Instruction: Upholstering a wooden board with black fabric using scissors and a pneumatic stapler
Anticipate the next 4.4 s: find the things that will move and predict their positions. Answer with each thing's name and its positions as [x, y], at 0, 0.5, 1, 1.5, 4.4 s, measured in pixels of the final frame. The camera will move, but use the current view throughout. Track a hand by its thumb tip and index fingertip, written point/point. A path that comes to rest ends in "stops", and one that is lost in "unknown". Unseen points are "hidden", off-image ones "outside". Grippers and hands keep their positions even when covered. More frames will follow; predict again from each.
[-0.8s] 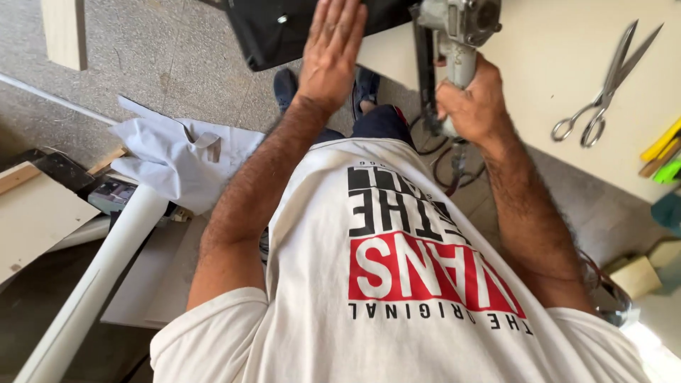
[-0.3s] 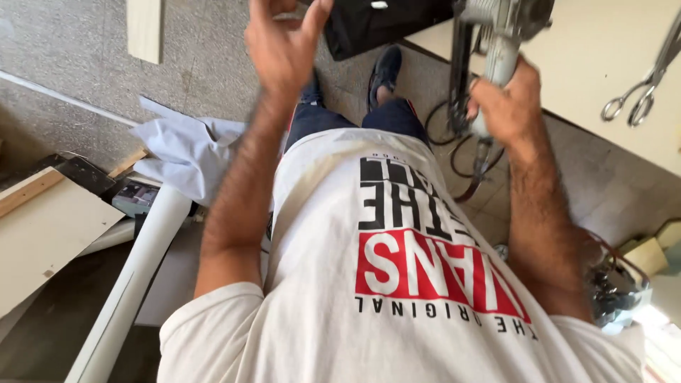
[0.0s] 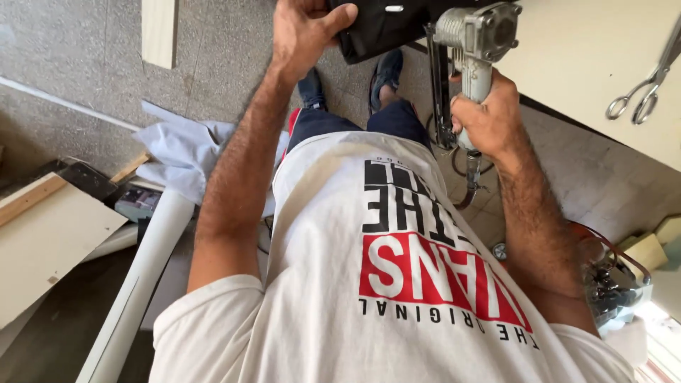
gray pneumatic stapler: [470, 69] [417, 84] [397, 84] [405, 93] [594, 118]
board covered in black fabric: [399, 19] [444, 7] outside outside outside
left hand: [351, 5]/[334, 15] [360, 2]/[340, 9] [335, 1]/[336, 17] [296, 55]/[305, 67] [260, 18]/[253, 39]
right hand: [454, 99]/[448, 82] [418, 113]/[415, 101] [413, 107]/[416, 114] [416, 117]/[418, 113] unknown

